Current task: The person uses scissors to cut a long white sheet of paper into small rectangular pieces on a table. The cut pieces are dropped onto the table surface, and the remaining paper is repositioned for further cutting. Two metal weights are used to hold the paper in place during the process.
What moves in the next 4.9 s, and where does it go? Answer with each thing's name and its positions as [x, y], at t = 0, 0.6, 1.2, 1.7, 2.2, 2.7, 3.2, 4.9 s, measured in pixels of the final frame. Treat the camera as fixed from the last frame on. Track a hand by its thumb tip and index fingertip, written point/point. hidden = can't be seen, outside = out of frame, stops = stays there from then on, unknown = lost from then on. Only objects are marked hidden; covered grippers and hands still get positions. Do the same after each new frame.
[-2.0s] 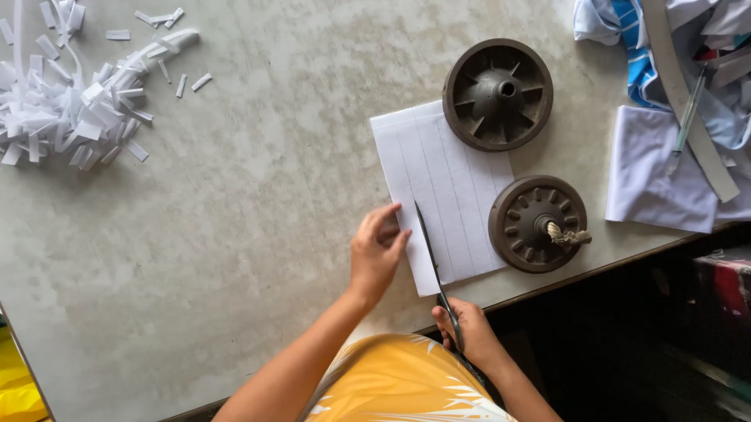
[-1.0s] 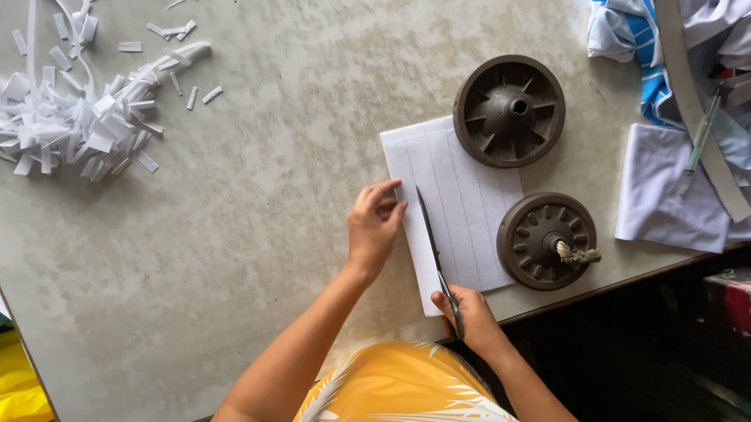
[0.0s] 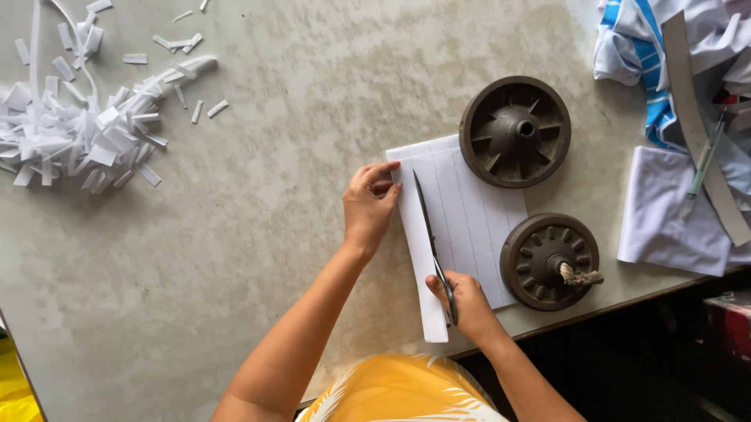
black metal scissors: [434, 251] [430, 223] [450, 249] [296, 333] [194, 262] [74, 145] outside hidden
lined white paper sheet: [465, 227] [467, 224] [452, 215] stops
white paper strip: [419, 252] [419, 249] [304, 315] outside outside [18, 317] outside outside
left hand: [398, 185]/[398, 163] [399, 185]/[397, 161] [315, 235]/[335, 221] [71, 421]/[132, 375] outside/[22, 286] [94, 222]/[70, 191] [39, 389]/[49, 370] outside
right hand: [425, 276]/[440, 302] [421, 245]/[436, 273] [461, 300]/[466, 297] [327, 397]/[357, 357] [219, 300]/[250, 295] [95, 215]/[120, 204] [57, 149]/[81, 141] unknown

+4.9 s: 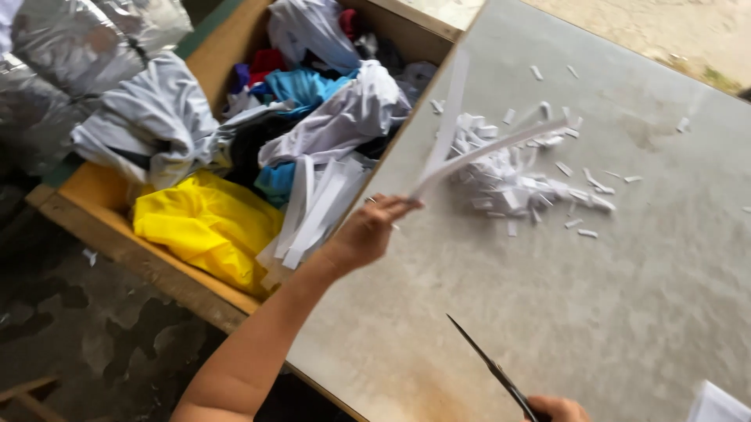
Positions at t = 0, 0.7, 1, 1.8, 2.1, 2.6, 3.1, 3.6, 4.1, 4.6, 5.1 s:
black metal scissors: hidden hidden [525, 392] outside outside outside outside outside outside outside outside
lined white paper sheet: [722, 406] [722, 406] [722, 406] [722, 406] outside outside outside outside outside outside outside
white paper strip: [469, 155] [311, 199] [311, 199] hidden hidden hidden hidden hidden hidden hidden hidden
left hand: [384, 222]/[420, 201] [269, 236]/[289, 216] [398, 147]/[411, 130] outside outside outside outside outside outside outside outside

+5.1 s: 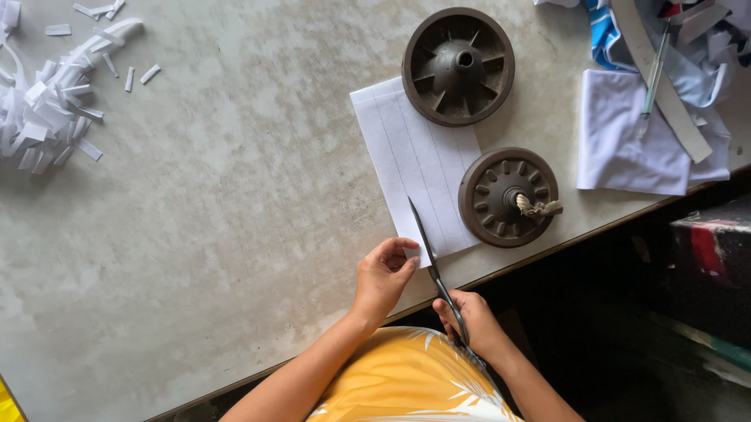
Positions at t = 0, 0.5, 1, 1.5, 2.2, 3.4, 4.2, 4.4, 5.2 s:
black metal scissors: [437, 277] [436, 272] [434, 261] [429, 247] [419, 218] [402, 164] [414, 228] [365, 262] [157, 195]
lined white paper sheet: [420, 170] [423, 168] [423, 166] [424, 167] [428, 162] [430, 153] [404, 152] stops
white paper strip: hidden hidden hidden hidden hidden [395, 192] [222, 337] [209, 413] [50, 326]
left hand: [415, 260]/[417, 250] [397, 221]/[398, 205] [398, 221]/[400, 206] [385, 184]/[385, 163] [384, 183]/[384, 161] [377, 148]/[371, 119] [200, 290]/[248, 234] [151, 390]/[213, 307] outside
right hand: [433, 300]/[448, 320] [431, 292]/[446, 313] [424, 273]/[442, 297] [421, 263]/[439, 288] [410, 238]/[435, 262] [393, 182]/[416, 211] [469, 277]/[454, 277] [426, 319]/[429, 294] [188, 227]/[233, 215]

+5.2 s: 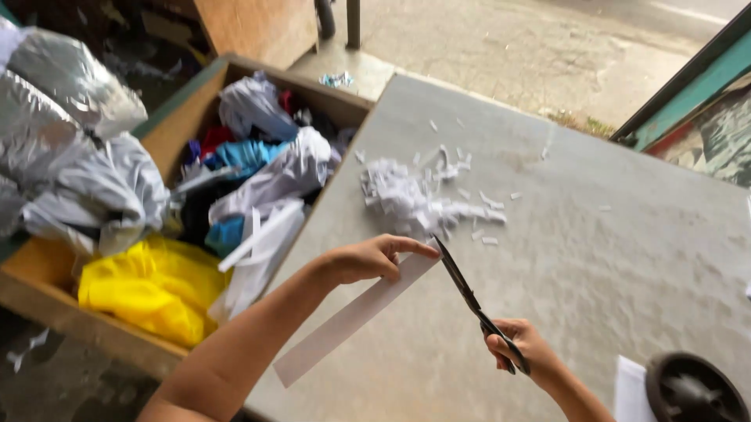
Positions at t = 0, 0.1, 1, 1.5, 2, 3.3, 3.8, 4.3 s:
black metal scissors: [474, 305] [461, 281] [498, 179] [483, 374] [454, 368] [442, 387] outside outside
white paper strip: [356, 314] [350, 284] [427, 260] [443, 215] [482, 228] [268, 237] [268, 237] hidden
left hand: [390, 276]/[438, 260] [382, 247]/[427, 235] [390, 296]/[399, 286] [356, 317]/[384, 297] [380, 318]/[414, 301] [202, 301]/[233, 283] [375, 173]/[384, 162] [509, 390]/[512, 383]
right hand: [486, 339]/[500, 353] [468, 310]/[486, 326] [464, 220]/[472, 215] outside/[502, 413] outside outside unknown

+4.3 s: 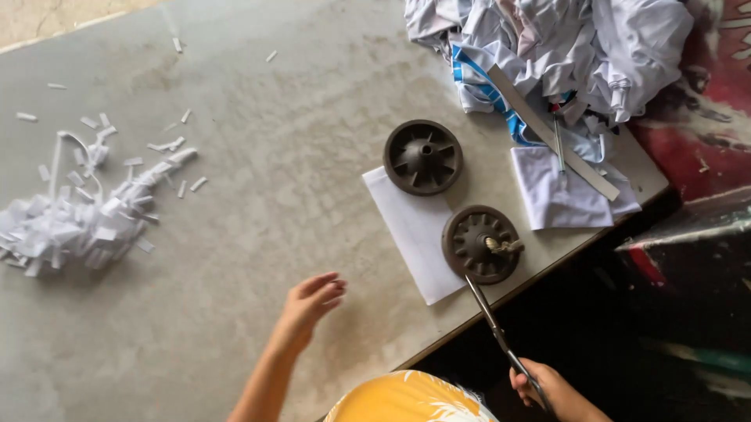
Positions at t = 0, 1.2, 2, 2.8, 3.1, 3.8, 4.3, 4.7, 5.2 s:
black metal scissors: [500, 336] [474, 213] [422, 132] [514, 361] [481, 339] [466, 337] stops
lined white paper sheet: [417, 234] [426, 236] [427, 229] [430, 227] [434, 227] [429, 225] stops
round metal weight with rope: [481, 245] [501, 238] stops
round ribbed metal weight: [422, 157] [422, 157] [439, 154] stops
left hand: [328, 282]/[331, 271] [428, 295]/[414, 250] [418, 263]/[395, 207] [404, 285]/[417, 260] [424, 284]/[419, 259] [434, 295]/[417, 261] [436, 295]/[417, 261] [436, 296]/[418, 267] [434, 296]/[424, 274]
right hand: [518, 373]/[517, 384] [490, 240]/[508, 226] [436, 161]/[451, 149] [551, 379]/[540, 406] [512, 353]/[497, 381] [491, 361]/[481, 382] [484, 359]/[485, 379] [473, 367]/[483, 379] [472, 367]/[484, 378]

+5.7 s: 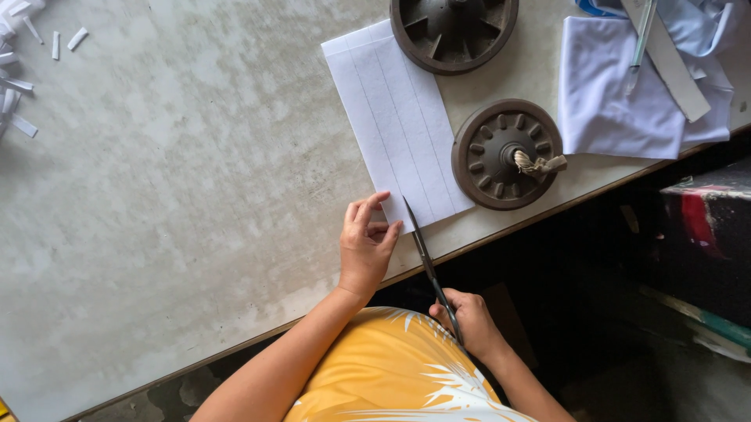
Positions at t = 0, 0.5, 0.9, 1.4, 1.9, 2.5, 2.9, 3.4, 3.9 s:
black metal scissors: [431, 272] [427, 265] [427, 263] [424, 255] [423, 251] [423, 246] [421, 243] [419, 236] [412, 209]
left hand: [398, 224]/[389, 197] [397, 224]/[390, 197] [397, 224]/[391, 198] [392, 209]/[384, 185] [379, 195]/[379, 174] [380, 193]/[378, 169] [369, 161]/[369, 138] stops
right hand: [430, 305]/[444, 318] [426, 301]/[443, 317] [423, 296]/[442, 314] [420, 283]/[439, 302] [419, 281]/[439, 300] [414, 266]/[435, 288] [413, 265]/[436, 285] [409, 253]/[431, 275] [400, 237]/[428, 260]

